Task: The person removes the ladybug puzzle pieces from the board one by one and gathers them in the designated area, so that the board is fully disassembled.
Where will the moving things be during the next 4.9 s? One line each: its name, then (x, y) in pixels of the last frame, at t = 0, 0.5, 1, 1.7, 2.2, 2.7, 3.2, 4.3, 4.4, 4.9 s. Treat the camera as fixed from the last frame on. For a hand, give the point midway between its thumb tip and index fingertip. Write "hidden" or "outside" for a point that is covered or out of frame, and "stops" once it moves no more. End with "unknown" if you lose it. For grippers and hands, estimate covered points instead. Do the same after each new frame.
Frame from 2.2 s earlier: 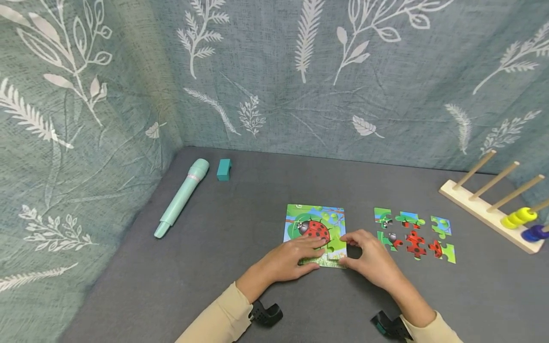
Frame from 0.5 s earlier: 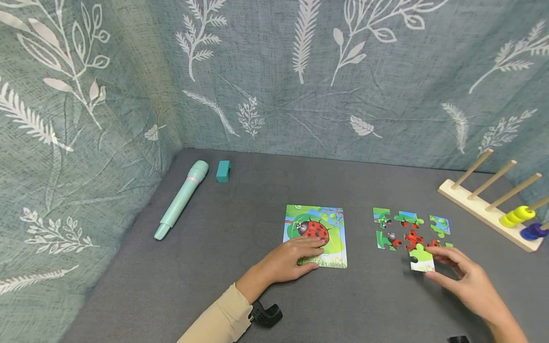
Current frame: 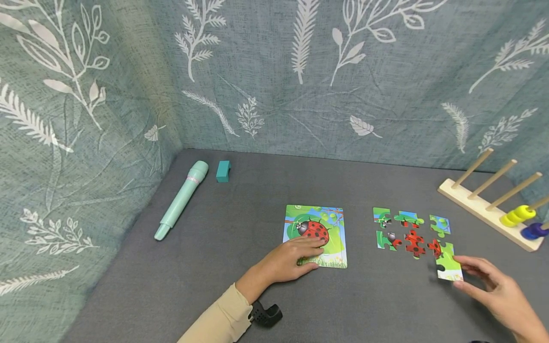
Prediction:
left hand: (310, 256) (310, 255) (310, 255) (310, 255) (293, 242) unknown
right hand: (433, 265) (436, 270) (432, 273) (434, 270) (436, 259) (391, 247) (339, 239) (307, 248) stops

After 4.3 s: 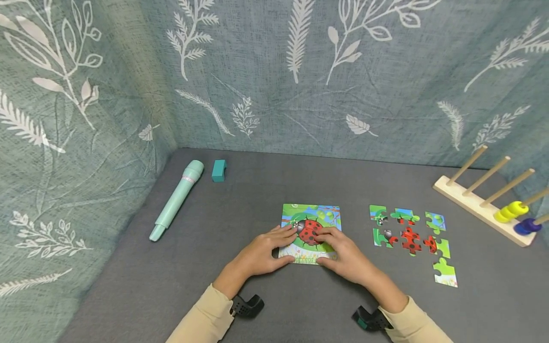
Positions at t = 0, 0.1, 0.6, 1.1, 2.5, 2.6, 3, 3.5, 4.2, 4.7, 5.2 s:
green edge puzzle piece with two tabs: (310, 255) (310, 255) (309, 254) (309, 254) (316, 245) (318, 243) (336, 243) (375, 249) (420, 264) (420, 270) (418, 272)
right hand: (303, 247) (303, 248) (304, 248) (304, 248) (308, 239) (310, 238) (328, 239) (365, 244) (409, 259) (407, 265) (405, 266)

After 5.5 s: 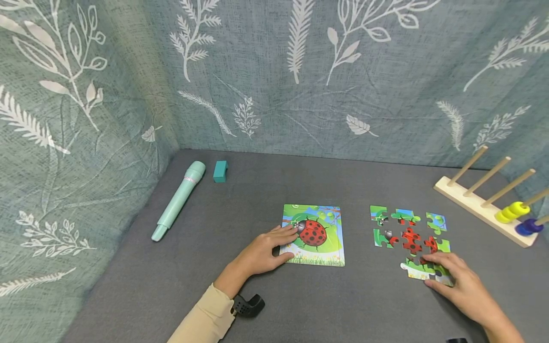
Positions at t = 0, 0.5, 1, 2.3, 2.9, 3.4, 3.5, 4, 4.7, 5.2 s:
white and green corner puzzle piece: (291, 250) (291, 250) (291, 250) (291, 250) (290, 252) (290, 251) (290, 250) (293, 247) (314, 239) (348, 244)
right hand: (405, 265) (406, 258) (380, 254) (289, 241) (289, 248) (286, 246) (285, 245) (287, 243) (307, 236) (340, 243)

